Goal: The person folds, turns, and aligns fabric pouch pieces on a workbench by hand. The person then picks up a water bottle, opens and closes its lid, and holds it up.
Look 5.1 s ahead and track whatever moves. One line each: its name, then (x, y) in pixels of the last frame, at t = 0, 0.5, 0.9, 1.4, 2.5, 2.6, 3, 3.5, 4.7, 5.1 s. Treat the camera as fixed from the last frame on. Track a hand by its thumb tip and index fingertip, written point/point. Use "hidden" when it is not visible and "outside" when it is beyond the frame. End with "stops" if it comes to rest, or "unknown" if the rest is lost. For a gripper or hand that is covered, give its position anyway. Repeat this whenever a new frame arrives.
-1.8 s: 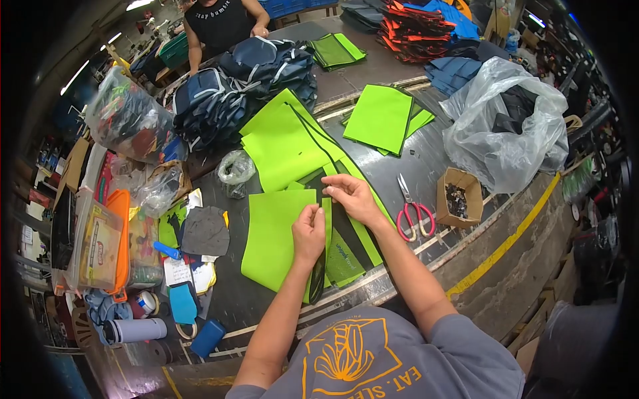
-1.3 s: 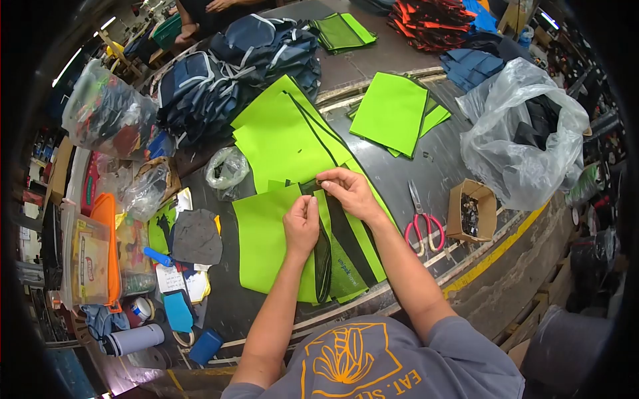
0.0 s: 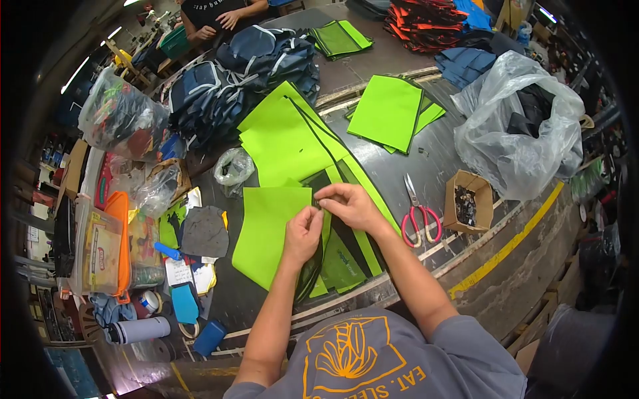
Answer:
lime green zippered fabric pouch: (274, 237) (275, 252) (274, 256) (272, 258) (273, 255) (272, 257) (279, 264) (288, 267) (300, 292) (300, 293)
left hand: (320, 212)/(318, 220) (331, 240)/(329, 247) (332, 244)/(331, 251) unknown
right hand: (324, 204)/(318, 199) (339, 229)/(336, 224) (338, 236)/(336, 231) (339, 240)/(336, 236) (339, 234)/(336, 225) (341, 233)/(339, 224) (339, 233)/(337, 224) (340, 234)/(337, 227) (339, 244)/(334, 239) (339, 247)/(333, 243)

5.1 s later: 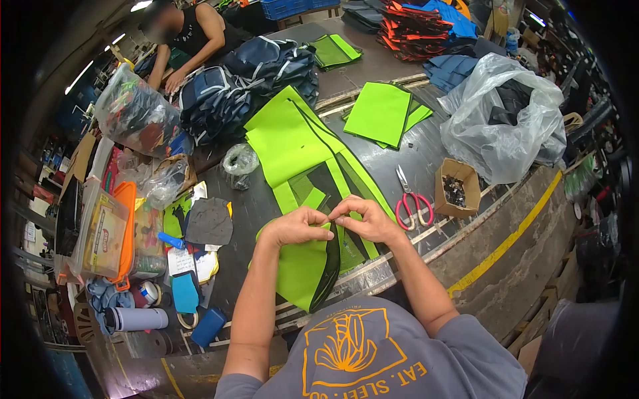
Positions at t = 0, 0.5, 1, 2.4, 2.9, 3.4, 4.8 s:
left hand: (331, 237)/(321, 239) (331, 233)/(327, 236) (331, 234)/(328, 237) (340, 232)/(337, 228) (336, 231)/(336, 225) (335, 230)/(333, 238) (329, 228)/(333, 234)

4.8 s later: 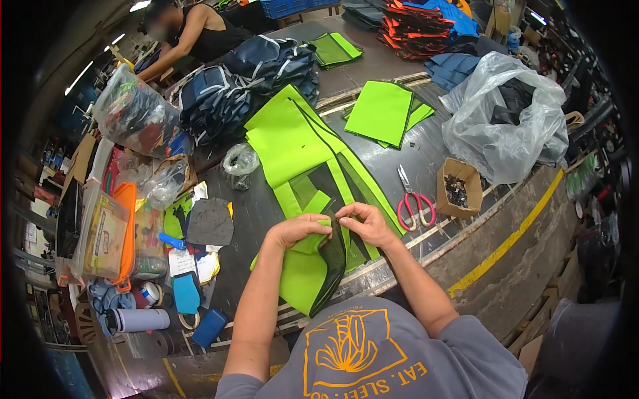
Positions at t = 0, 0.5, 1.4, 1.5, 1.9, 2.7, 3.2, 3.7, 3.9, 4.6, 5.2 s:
left hand: (330, 228)/(334, 234) (331, 233)/(331, 241) (333, 234)/(333, 241) (334, 233)/(333, 238) (336, 219)/(327, 218) (340, 236)/(333, 235) (336, 238)/(327, 241) (335, 240)/(324, 243) (334, 240)/(324, 242) (335, 242)/(335, 245) (334, 240)/(333, 243)

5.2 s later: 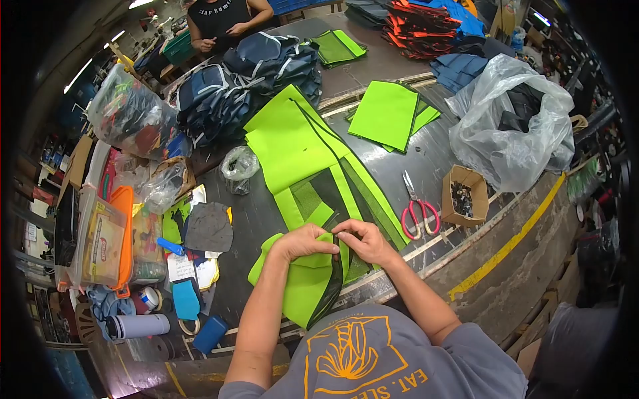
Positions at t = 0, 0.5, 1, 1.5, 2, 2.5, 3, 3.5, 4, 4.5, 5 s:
lime green zippered fabric pouch: (305, 280) (305, 281) (305, 280) (304, 281) (305, 280) (304, 282) (304, 281) (303, 280) (292, 260) (285, 257) (303, 242)
left hand: (337, 251)/(336, 253) (338, 248)/(335, 252) (338, 247)/(334, 253) (337, 247)/(334, 253) (337, 250)/(333, 252) (337, 253)/(330, 254) (338, 252)/(330, 251) (335, 248)/(325, 254) (280, 187)/(285, 204) (249, 183)/(259, 195) (229, 198)/(237, 205)
right hand: (340, 235)/(335, 232) (342, 236)/(337, 231) (339, 236)/(335, 232) (339, 236)/(335, 231) (340, 241)/(335, 237) (338, 240)/(336, 227) (338, 241)/(337, 226) (338, 242)/(339, 234) (329, 270)/(331, 262) (331, 298)/(331, 291) (352, 247)/(349, 225)

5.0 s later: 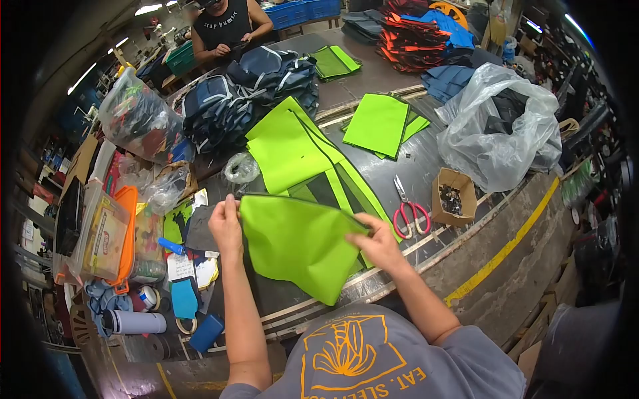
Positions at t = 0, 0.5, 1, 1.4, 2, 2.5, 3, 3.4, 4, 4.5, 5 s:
lime green zippered fabric pouch: (300, 242) (355, 117) stops
lavender water bottle with black lid: (135, 322) (135, 322) (135, 322) (135, 322) (122, 328) (180, 280) (271, 268) (291, 269) (249, 277) (222, 286) (345, 265)
left hand: (232, 196)/(239, 203) (264, 270)/(265, 274) (182, 314)/(176, 314) (131, 328)/(113, 348) (125, 319)/(115, 332) (203, 284)/(172, 275) (309, 285)/(276, 257) (330, 291)/(298, 258) (287, 298)/(244, 266) (249, 299)/(204, 275) (348, 287)/(315, 239)
right hand: (346, 240)/(343, 221) (385, 140)/(393, 137) (381, 152)/(385, 147) (382, 153)/(383, 151) (381, 153)/(380, 149) (339, 358)/(261, 308) outside outside outside (346, 221)/(343, 211) (332, 301)/(325, 255)

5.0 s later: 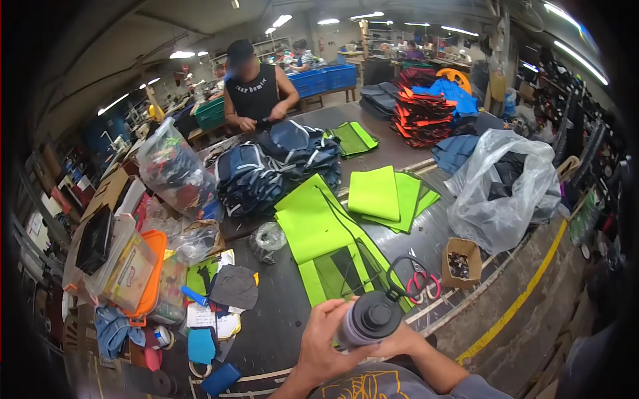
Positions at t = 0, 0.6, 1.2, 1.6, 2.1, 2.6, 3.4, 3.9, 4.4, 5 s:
lavender water bottle with black lid: (367, 322) (368, 322) (366, 317) (368, 319) (370, 327) (369, 326) (387, 318) (393, 341) (385, 371) (392, 334)
left hand: (371, 338)/(347, 301) (378, 336)/(371, 304) (372, 329)/(345, 288) (380, 336)/(365, 293) (376, 351)/(361, 321) (404, 398)/(405, 389) outside/(430, 380) (403, 379)/(433, 359) (295, 214)/(297, 213) (287, 272)/(285, 272)
right hand: (356, 352)/(351, 314) (365, 344)/(368, 301) (367, 334)/(374, 294) (368, 337)/(373, 295) (369, 342)/(371, 301) (368, 346)/(371, 304) (373, 349)/(381, 299) (368, 356)/(369, 310) (367, 361)/(362, 331) (364, 331)/(371, 314)

